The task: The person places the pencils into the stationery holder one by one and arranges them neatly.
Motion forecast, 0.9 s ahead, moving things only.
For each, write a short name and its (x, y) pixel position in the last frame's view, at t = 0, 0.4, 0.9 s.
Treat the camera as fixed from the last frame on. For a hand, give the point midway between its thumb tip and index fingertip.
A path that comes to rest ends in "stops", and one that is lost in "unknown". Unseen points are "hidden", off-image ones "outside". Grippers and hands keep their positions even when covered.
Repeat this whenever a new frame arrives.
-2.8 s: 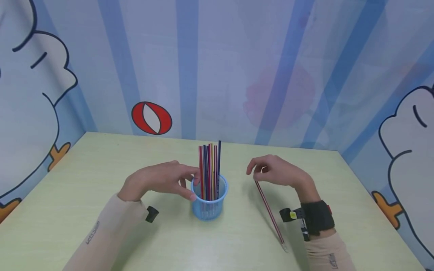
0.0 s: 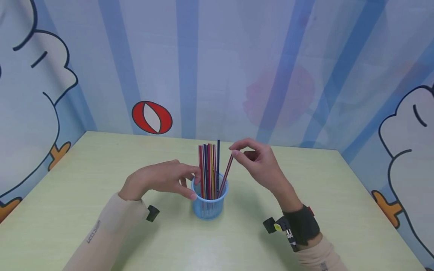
right hand: (230, 151) (220, 153) (216, 156)

